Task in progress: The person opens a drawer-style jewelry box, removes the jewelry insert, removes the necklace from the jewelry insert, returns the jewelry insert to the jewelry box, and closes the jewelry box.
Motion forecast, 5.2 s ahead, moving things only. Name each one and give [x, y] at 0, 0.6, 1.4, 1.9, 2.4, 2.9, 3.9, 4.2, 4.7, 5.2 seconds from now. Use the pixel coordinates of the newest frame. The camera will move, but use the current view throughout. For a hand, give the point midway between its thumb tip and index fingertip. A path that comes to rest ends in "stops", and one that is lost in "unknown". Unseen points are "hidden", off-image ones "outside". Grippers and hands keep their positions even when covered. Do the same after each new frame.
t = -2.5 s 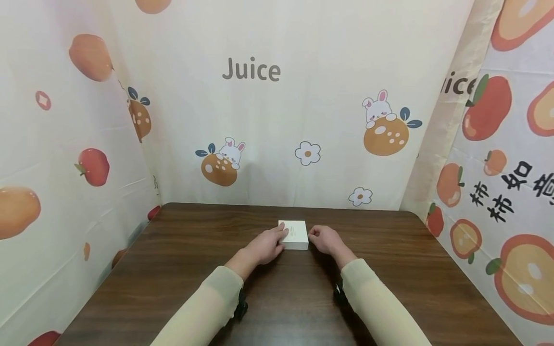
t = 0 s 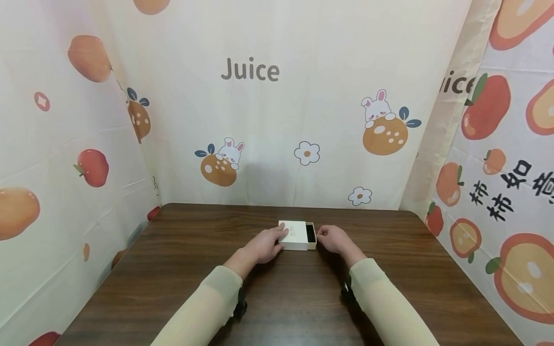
right hand: [319, 240] [320, 240] [325, 241] [328, 240] [329, 240] [330, 240] [333, 241] stops

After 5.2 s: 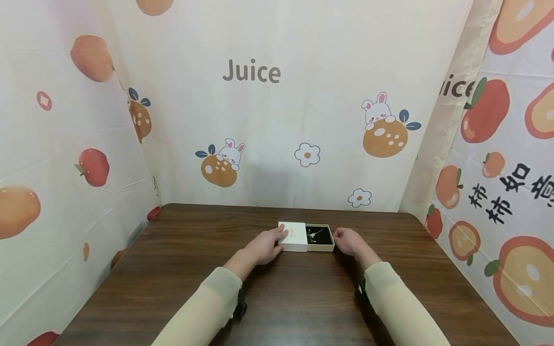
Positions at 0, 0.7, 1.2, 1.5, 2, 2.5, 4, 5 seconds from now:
black square jewelry insert: [319, 235] [319, 235] [319, 235] [319, 235] [319, 235] [317, 235] [319, 230] [315, 212]
silver necklace: [313, 235] [313, 235] [313, 235] [313, 235] [313, 235] [313, 235] [315, 230] [311, 213]
right hand: [336, 242] [335, 243] [338, 234] [329, 232] [327, 235] [328, 236] [331, 230] [327, 211]

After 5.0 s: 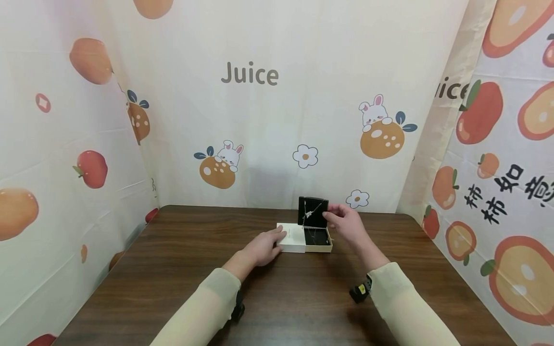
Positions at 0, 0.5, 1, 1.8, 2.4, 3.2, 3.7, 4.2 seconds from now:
black square jewelry insert: [313, 212] [305, 208] [299, 207] [296, 211] stops
silver necklace: [309, 213] [300, 210] [295, 210] [293, 214] stops
left hand: [285, 242] [286, 241] [285, 242] [279, 233] [277, 216] [291, 223] [290, 215] [291, 217]
right hand: [325, 212] [318, 208] [313, 207] [310, 211] stops

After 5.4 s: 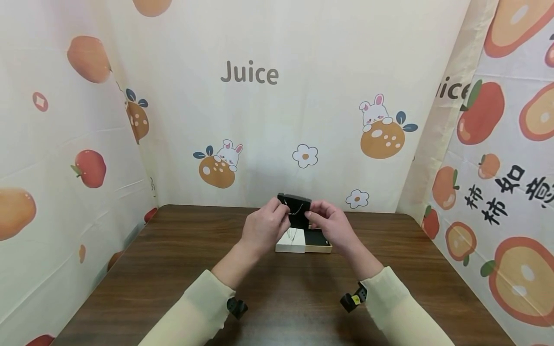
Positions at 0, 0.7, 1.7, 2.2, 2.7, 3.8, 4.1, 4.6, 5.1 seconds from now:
black square jewelry insert: [295, 211] [294, 214] [294, 217] [295, 219] stops
silver necklace: [291, 212] [287, 205] [271, 186] [265, 177] [259, 170] [255, 165] [255, 164] [249, 160] [251, 170]
left hand: [288, 215] [284, 204] [267, 180] [258, 171] [251, 163] [248, 161] [247, 160] [241, 153] [245, 163]

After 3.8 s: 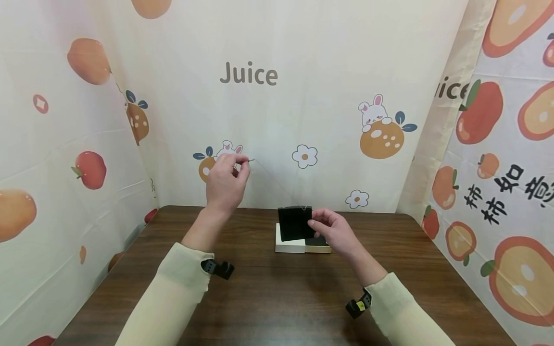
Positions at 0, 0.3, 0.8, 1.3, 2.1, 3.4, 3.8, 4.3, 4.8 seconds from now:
silver necklace: [255, 165] [254, 165] [248, 160] [250, 171] [243, 185] [224, 211] [222, 230] [222, 240] [221, 242]
left hand: [247, 162] [246, 161] [240, 154] [244, 163] [236, 178] [220, 203] [218, 216] [215, 238] [209, 245]

